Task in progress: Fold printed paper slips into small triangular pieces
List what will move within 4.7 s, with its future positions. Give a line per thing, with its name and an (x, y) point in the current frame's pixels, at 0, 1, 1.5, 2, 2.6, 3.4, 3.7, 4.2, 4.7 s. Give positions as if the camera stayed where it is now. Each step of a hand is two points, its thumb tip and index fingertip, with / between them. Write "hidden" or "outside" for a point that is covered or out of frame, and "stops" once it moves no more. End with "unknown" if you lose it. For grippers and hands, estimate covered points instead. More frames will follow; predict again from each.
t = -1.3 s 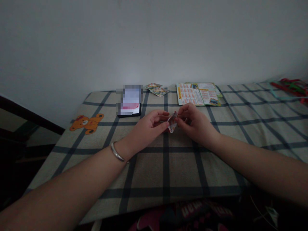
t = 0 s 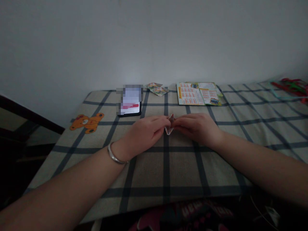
left hand: (164, 127)/(171, 128) (168, 130)/(168, 115) (169, 129)/(169, 127) (168, 129)/(168, 130) (170, 129)/(168, 128) (167, 128)/(166, 130) (167, 128)/(167, 126) (168, 127)/(165, 129) (167, 128)/(164, 129)

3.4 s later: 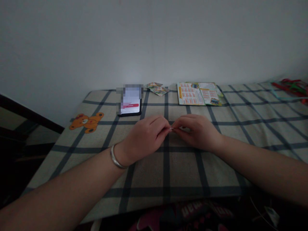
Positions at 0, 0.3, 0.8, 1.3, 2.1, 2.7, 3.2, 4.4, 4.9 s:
folded printed paper piece: (172, 128) (171, 124) (171, 125) (171, 125) (170, 126) (169, 122) (170, 123) (169, 125) (169, 126)
left hand: (168, 128)/(167, 131) (168, 128)/(168, 126) (168, 128)/(166, 129) (167, 128)/(164, 129) (170, 128)/(170, 125) (166, 126)/(163, 126) (167, 127)/(166, 126) (167, 127)/(167, 128) (164, 130)/(166, 130)
right hand: (175, 130)/(175, 130) (175, 127)/(175, 127) (174, 128)/(173, 128) (174, 128)/(173, 127) (174, 129)/(173, 127) (174, 125)/(174, 124) (174, 124)/(176, 126) (170, 129)/(173, 129) (172, 131)/(172, 132)

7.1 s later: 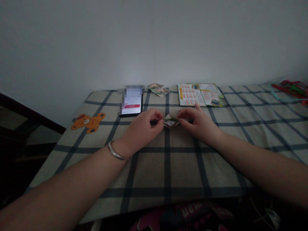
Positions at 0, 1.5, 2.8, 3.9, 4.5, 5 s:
folded printed paper piece: (171, 121) (171, 123) (173, 128) stops
left hand: (162, 121)/(163, 119) (167, 124)/(166, 119) (170, 129)/(171, 129) (169, 131)/(171, 131) stops
right hand: (179, 121)/(178, 120) (181, 126)/(173, 123) (179, 131)/(175, 127) (182, 129)/(180, 129) (175, 129)/(176, 131) (178, 130)/(178, 131)

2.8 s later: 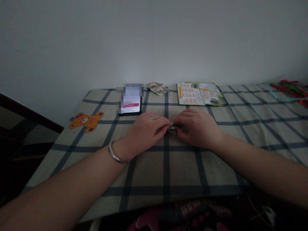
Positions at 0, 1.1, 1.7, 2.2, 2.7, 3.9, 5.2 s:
left hand: (168, 127)/(169, 128) (168, 130)/(169, 130) (168, 130)/(170, 131) (167, 130)/(169, 132) (163, 128)/(166, 128) (167, 134)/(162, 133) (167, 127)/(160, 129)
right hand: (177, 130)/(173, 126) (181, 128)/(179, 128) (173, 128)/(175, 130) (177, 129)/(177, 130) (177, 128)/(179, 127) (173, 136)/(173, 133) (172, 126)/(176, 127)

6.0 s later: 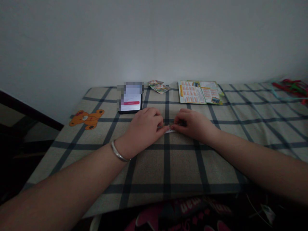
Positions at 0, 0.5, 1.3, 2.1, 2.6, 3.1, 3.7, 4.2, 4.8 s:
left hand: (168, 128)/(160, 129) (165, 128)/(159, 128) (167, 132)/(167, 133) (167, 131)/(166, 130) (167, 130)/(166, 126) (167, 129)/(168, 122) (167, 129)/(164, 126) (169, 130)/(165, 128) (168, 128)/(162, 129)
right hand: (172, 126)/(177, 126) (173, 126)/(176, 125) (175, 126)/(175, 126) (176, 126)/(177, 125) (178, 124)/(180, 125) (174, 128)/(179, 127) (174, 133)/(174, 126) (174, 128)/(173, 127) (173, 127)/(177, 129)

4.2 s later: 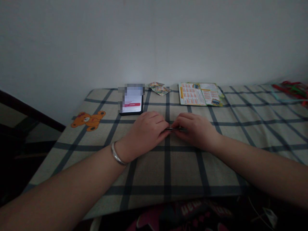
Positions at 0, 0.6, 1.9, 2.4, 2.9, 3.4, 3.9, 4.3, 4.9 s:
folded printed paper piece: (172, 128) (171, 127) (173, 121) (173, 119) (176, 109) (156, 98) (150, 90) stops
left hand: (170, 132)/(166, 130) (168, 130)/(163, 131) (163, 122)/(159, 124) (162, 123)/(157, 124) (163, 127)/(156, 129) (162, 129)/(156, 130) stops
right hand: (174, 130)/(174, 129) (173, 129)/(177, 131) (186, 121)/(181, 121) (187, 121)/(183, 118) (186, 115)/(184, 115) (163, 104)/(165, 105) (156, 94)/(157, 97) (167, 96)/(165, 90) (182, 105)/(186, 100)

